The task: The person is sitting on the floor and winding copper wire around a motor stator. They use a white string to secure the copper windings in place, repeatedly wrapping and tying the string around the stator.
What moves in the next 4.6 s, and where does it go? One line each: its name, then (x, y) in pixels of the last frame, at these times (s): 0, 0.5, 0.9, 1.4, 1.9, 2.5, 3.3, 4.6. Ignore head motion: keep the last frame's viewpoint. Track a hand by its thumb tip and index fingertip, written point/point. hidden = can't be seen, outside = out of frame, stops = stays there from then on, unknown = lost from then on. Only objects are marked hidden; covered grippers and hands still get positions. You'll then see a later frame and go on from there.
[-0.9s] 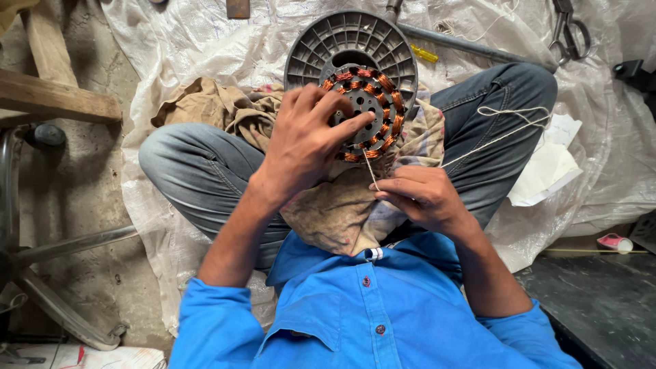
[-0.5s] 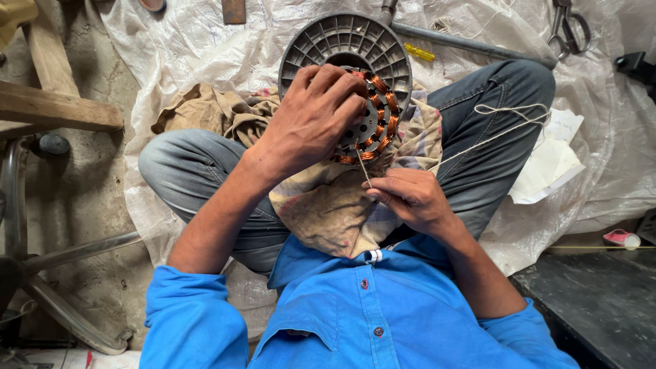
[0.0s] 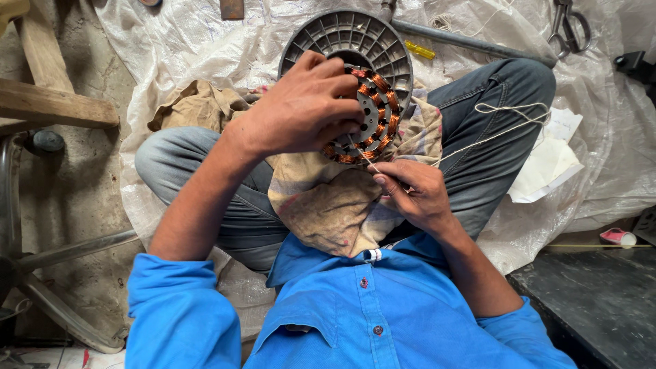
white string: (486, 139) (482, 140) (480, 143) (489, 139) (485, 138) (485, 132) (484, 136) (464, 157)
left hand: (351, 133)/(354, 116) (350, 121)/(352, 108) (357, 114)/(351, 98) (355, 119)/(352, 106) (357, 113)/(349, 100) (356, 74)/(351, 61) (334, 68)/(322, 58) (359, 166)/(358, 140)
right hand: (376, 178)/(371, 166) (368, 182)/(359, 169) (367, 178)/(358, 166) (362, 141)/(373, 123) (357, 132)/(366, 132) (350, 147)/(358, 142) (390, 172)/(397, 156) (371, 241)/(365, 230)

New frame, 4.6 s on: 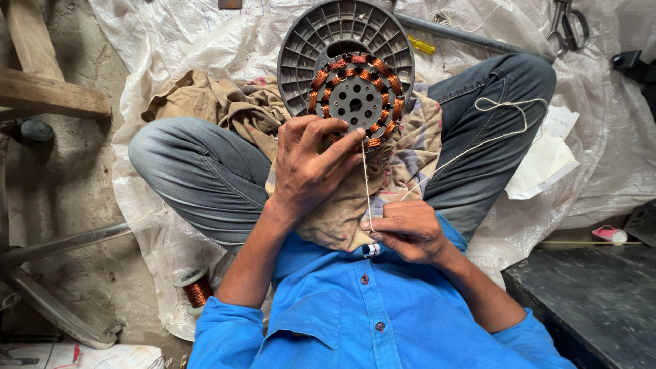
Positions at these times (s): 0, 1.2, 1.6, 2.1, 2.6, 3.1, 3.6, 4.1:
white string: (466, 152) (461, 156) (453, 152) (452, 151) (426, 156) (369, 154) (337, 186) (292, 180)
left hand: (360, 159)/(360, 132) (341, 156)/(342, 134) (335, 150)/(340, 132) (370, 222)/(372, 212) (360, 224)/(354, 174) (229, 195)/(245, 194) (332, 191)/(326, 163) (384, 201)/(386, 191)
right hand: (372, 235)/(366, 224) (368, 246)/(354, 233) (362, 246)/(343, 237) (435, 195)/(415, 187) (460, 157)/(459, 137) (591, 99)/(570, 94) (470, 160)/(472, 143) (384, 197)/(370, 179)

